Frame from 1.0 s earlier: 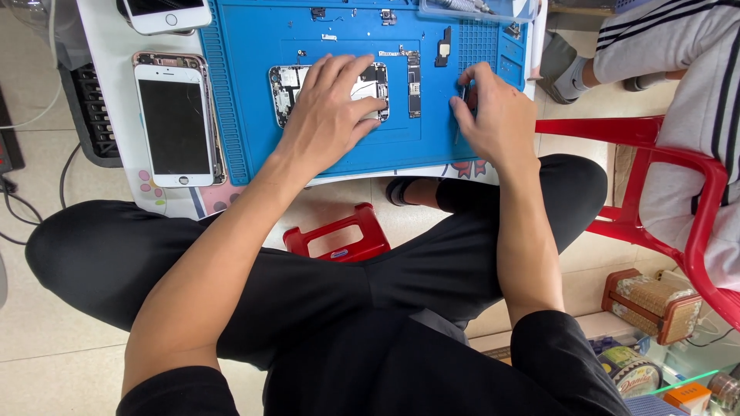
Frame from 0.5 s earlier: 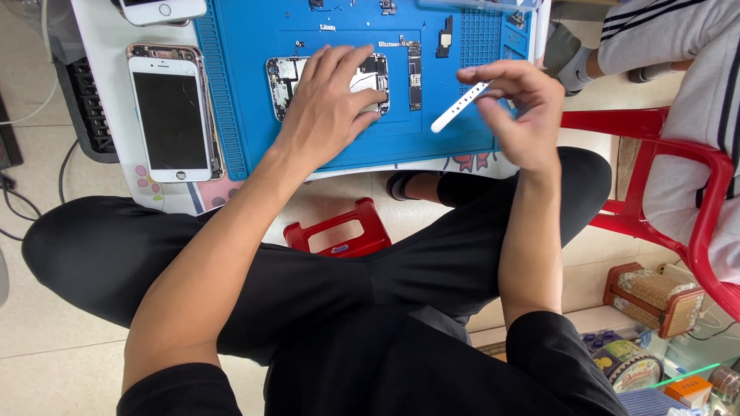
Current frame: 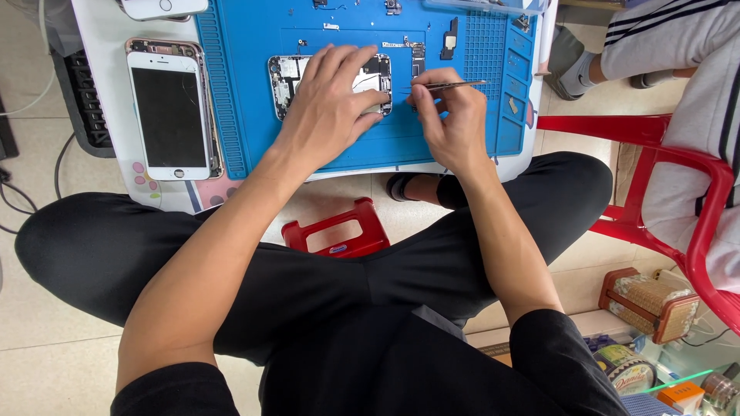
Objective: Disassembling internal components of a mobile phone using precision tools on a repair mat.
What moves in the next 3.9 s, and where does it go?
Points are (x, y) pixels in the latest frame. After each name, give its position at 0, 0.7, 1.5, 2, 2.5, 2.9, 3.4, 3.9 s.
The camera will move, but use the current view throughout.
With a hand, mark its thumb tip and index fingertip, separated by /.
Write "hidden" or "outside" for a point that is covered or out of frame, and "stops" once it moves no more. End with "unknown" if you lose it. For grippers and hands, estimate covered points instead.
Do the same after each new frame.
curved metal tweezers with perforated handle: (443, 87) (420, 91) (424, 89) (425, 88) (445, 89) (458, 79) (428, 93) (417, 96)
right hand: (418, 86)/(414, 86) (405, 91)/(403, 91) (405, 89)/(402, 90) (406, 88)/(402, 90) (414, 86)/(415, 84) (461, 111)/(446, 56) (420, 92)/(419, 82) (412, 91)/(409, 92)

